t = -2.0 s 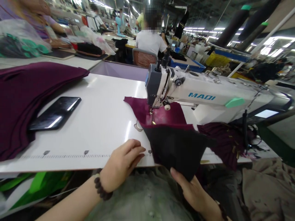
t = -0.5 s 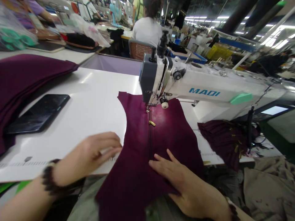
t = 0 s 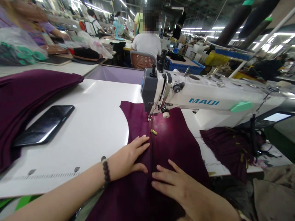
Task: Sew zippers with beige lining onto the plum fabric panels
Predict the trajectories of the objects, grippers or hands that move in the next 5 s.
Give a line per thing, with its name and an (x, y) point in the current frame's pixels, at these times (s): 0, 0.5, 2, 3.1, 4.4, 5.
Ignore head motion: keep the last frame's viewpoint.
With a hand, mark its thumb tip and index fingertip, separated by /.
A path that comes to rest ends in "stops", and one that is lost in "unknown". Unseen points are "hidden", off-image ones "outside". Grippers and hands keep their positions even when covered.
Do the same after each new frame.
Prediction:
plum fabric panel with zipper: (157, 166) (155, 164) (155, 157) (154, 150) (155, 150) (155, 154)
left hand: (146, 169)/(151, 144) (146, 168)/(149, 143) (150, 171)/(152, 146) (149, 155)/(151, 136) (147, 152)/(151, 134) (147, 169)/(152, 148)
right hand: (164, 218)/(150, 179) (158, 173)/(153, 152) (156, 141)/(152, 131) (153, 132)/(151, 123) (156, 128)/(153, 122) (156, 145)/(153, 130)

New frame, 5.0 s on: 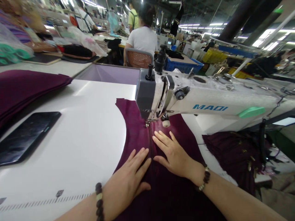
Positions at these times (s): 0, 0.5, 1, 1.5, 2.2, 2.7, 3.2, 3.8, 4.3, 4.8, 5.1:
plum fabric panel with zipper: (154, 167) (154, 164) (153, 157) (153, 146) (153, 144) (152, 140) (151, 135) (151, 132) (150, 126) stops
left hand: (146, 185)/(151, 160) (146, 184)/(153, 159) (146, 170)/(151, 150) (146, 159)/(150, 142) (147, 164)/(152, 146) (146, 159)/(151, 144) (146, 152)/(150, 139) (146, 147)/(150, 136) (146, 140)/(149, 130) stops
right hand: (156, 156)/(152, 138) (156, 154)/(152, 137) (154, 144)/(152, 129) (153, 137)/(151, 125) (154, 140)/(151, 127) (154, 136)/(151, 125) (153, 132)/(150, 127) (152, 130)/(151, 130) (153, 125)/(151, 128) unknown

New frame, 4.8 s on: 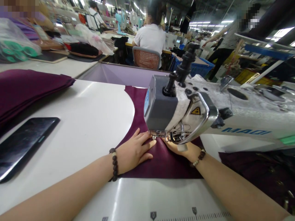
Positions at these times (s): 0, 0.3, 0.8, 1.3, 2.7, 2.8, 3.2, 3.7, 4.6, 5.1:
plum fabric panel with zipper: (158, 138) (158, 138) (159, 138) (164, 161) (168, 164) (167, 163) (166, 163) (166, 163) (166, 161) (157, 162)
left hand: (152, 155)/(156, 144) (153, 155)/(157, 143) (152, 155)/(156, 143) (136, 129)/(140, 129) (159, 163)/(151, 142) (158, 163)/(151, 143) (157, 162)/(152, 142) (157, 159)/(152, 142) (157, 157)/(151, 143) (144, 159)/(137, 134)

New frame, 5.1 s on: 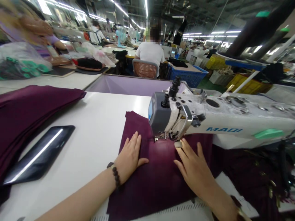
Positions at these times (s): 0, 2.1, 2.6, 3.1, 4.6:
beige lining piece: hidden outside outside hidden (190, 181)
right hand: (177, 157)/(173, 145) outside unknown

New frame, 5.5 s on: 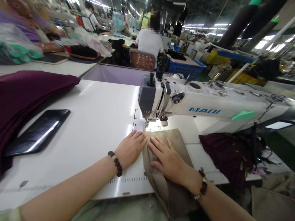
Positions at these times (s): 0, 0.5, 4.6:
beige lining piece: (170, 169) (164, 154) (162, 153)
left hand: (143, 144)/(148, 138) (142, 135)/(146, 131) (133, 164)/(146, 156)
right hand: (153, 161)/(148, 144) (148, 143)/(147, 130) (229, 131)/(222, 130)

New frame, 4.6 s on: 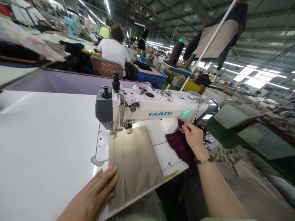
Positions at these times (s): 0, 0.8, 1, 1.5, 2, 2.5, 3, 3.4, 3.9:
beige lining piece: (133, 163) (134, 163) (134, 164) (133, 164) (139, 178) (139, 174) (139, 170) (139, 164) (138, 163)
plum zipper with gold pull: (181, 126) (118, 165) (118, 165) (119, 167) (121, 185) (120, 184) (120, 181) (121, 172) (121, 170)
left hand: (99, 187)/(115, 171) (109, 200)/(115, 197) (113, 198)/(115, 198) (111, 200)/(115, 200) (118, 220)/outside (106, 179)/(115, 169) (113, 171)/(117, 157) (115, 161)/(118, 146) (114, 157)/(118, 144)
right hand: (182, 127)/(178, 127) (124, 157)/(118, 156) (122, 156)/(118, 154) (120, 152)/(117, 146) (124, 166)/(117, 156) (123, 175)/(114, 164) (123, 175)/(114, 160) (121, 163)/(115, 149) (121, 159)/(115, 146)

